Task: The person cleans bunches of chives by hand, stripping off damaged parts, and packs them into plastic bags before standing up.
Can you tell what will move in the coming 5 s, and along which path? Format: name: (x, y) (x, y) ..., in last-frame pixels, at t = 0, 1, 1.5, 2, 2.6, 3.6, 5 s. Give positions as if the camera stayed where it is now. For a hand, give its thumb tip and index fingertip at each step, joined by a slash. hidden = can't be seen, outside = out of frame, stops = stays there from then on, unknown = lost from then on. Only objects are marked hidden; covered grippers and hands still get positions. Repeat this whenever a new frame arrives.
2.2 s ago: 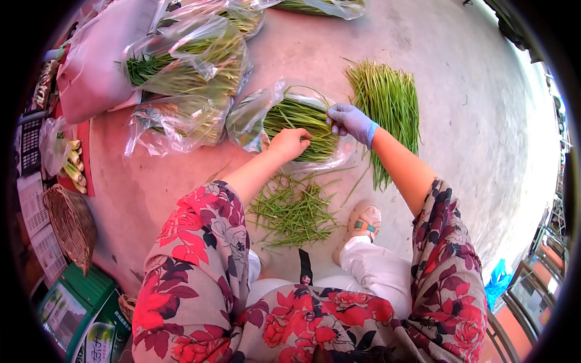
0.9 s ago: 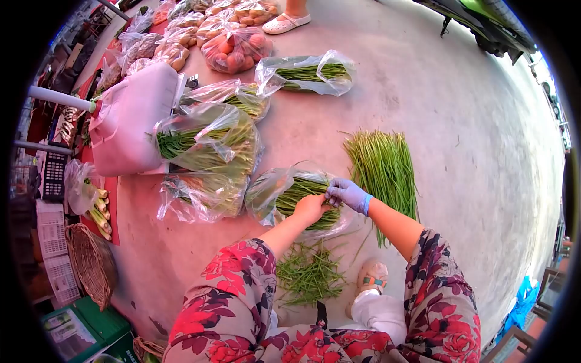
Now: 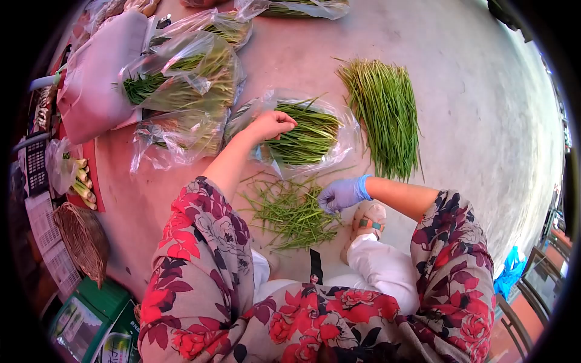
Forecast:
clear plastic bag of green stalks: (295, 134) (285, 131) (285, 135) (284, 139) (288, 131) (287, 134) (291, 129)
left hand: (292, 126)/(293, 125) (275, 114)/(276, 87) (279, 113)/(277, 84) (301, 137)/(317, 119) (293, 144)/(313, 132) (292, 156)/(308, 143) (291, 140)/(298, 134)
right hand: (327, 212)/(328, 211) (313, 121)/(311, 119) (305, 154)/(297, 146) (321, 109)/(322, 111) (327, 94)/(331, 95) (322, 112)/(324, 115) (336, 111)/(331, 105)

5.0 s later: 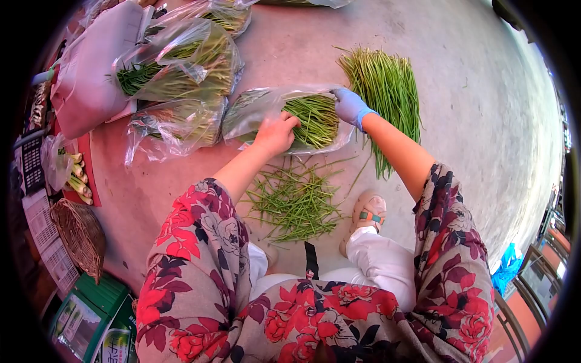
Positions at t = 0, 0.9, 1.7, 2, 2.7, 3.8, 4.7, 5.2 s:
left hand: (290, 130)/(297, 123) (277, 106)/(286, 97) (274, 109)/(280, 95) (270, 105)/(275, 94) (290, 132)/(287, 126) (312, 130)/(315, 104) (268, 69)/(268, 62) (266, 140)/(267, 136)
right hand: (337, 101)/(332, 95) (312, 122)/(311, 105) (311, 120)/(306, 118) (309, 119)/(309, 117) (313, 128)/(314, 127) (329, 96)/(328, 100) (305, 137)/(299, 135) (311, 126)/(312, 125)

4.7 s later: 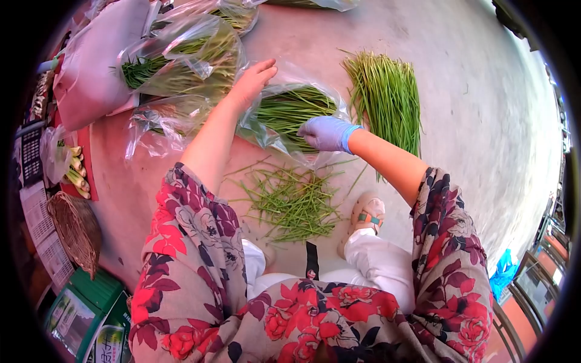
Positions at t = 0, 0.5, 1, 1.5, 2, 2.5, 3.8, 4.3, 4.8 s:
left hand: (275, 69)/(274, 62) (268, 139)/(269, 135) (282, 131)/(284, 126) (325, 145)/(319, 144) (309, 209)/(309, 196) (239, 104)/(243, 92) (300, 110)/(297, 110) (295, 169)/(309, 158) (248, 151)/(261, 137)
right hand: (308, 137)/(302, 135) (314, 127)/(315, 125) (319, 129)/(318, 128) (329, 136)/(321, 134) (325, 127)/(321, 125) (293, 112)/(294, 112) (311, 117)/(309, 116) (304, 123)/(301, 119) (303, 117)/(293, 105)

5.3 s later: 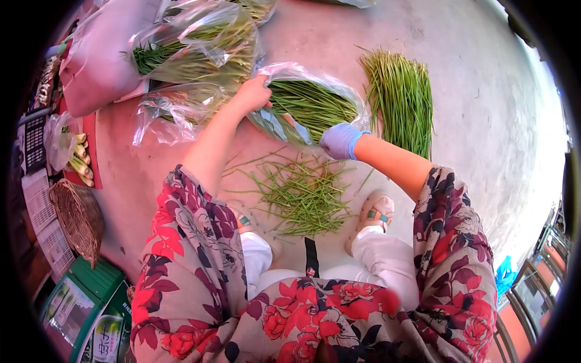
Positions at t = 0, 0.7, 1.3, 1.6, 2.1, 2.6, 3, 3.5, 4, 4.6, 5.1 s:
left hand: (267, 93)/(268, 78) (290, 110)/(296, 102) (293, 111)/(298, 105) (294, 112)/(298, 106) (295, 114)/(298, 108) (297, 112)/(298, 105) (293, 120)/(303, 113) (290, 126)/(303, 119) stops
right hand: (331, 148)/(331, 148) (319, 104)/(317, 101) (321, 104)/(322, 106) (321, 107)/(322, 108) (329, 106)/(330, 107) (329, 105)/(327, 101) (323, 132)/(313, 133) (320, 108)/(321, 107) stops

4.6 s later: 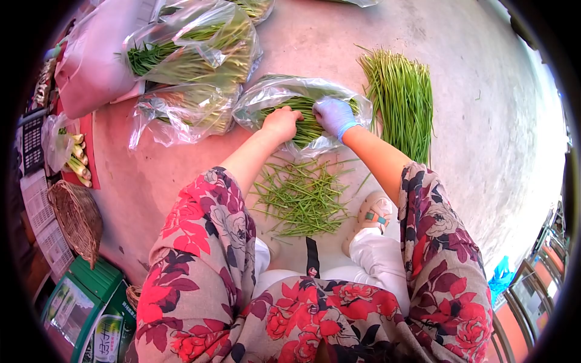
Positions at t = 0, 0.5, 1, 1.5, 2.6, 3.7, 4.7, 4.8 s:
large bunch of chives: (400, 101) (400, 101) (400, 101) (400, 101) (400, 101) (393, 108) (402, 67) (376, 69)
right hand: (318, 111)/(318, 112) (320, 108)/(319, 109) (318, 112)/(321, 112) (324, 112)/(323, 110) (344, 197)/(340, 191) (409, 90)/(418, 92) (438, 32)/(412, 22) (413, 26)/(386, 17)

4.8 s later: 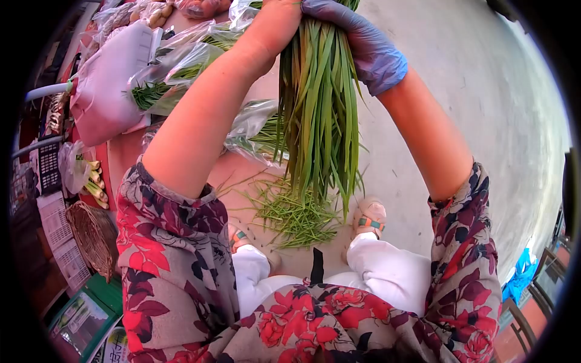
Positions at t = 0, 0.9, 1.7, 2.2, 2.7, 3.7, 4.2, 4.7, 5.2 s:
clear plastic bag of green stalks: (256, 133) (256, 133) (256, 133) (234, 119) (232, 122) (244, 109) (221, 107) (228, 108) (258, 104)
large bunch of chives: (318, 64) (249, 132) (322, 182) (308, 179) (292, 173) (276, 133) (290, 110) (272, 116) (269, 110)
left hand: outside (214, 85)/(226, 85) (245, 143)/(225, 103) (228, 109)/(226, 105) (220, 125)/(218, 118) (221, 174)/(221, 169) (218, 138)/(219, 138) (235, 115)/(227, 114) (228, 76)/(224, 82)
right hand: (317, 8)/(296, 11) (230, 113)/(222, 121) (327, 184)/(308, 195) (298, 167)/(289, 176) (298, 136)/(285, 142) (289, 96)/(287, 103) (299, 97)/(310, 110) (342, 80)/(357, 70) (364, 72)/(362, 80)

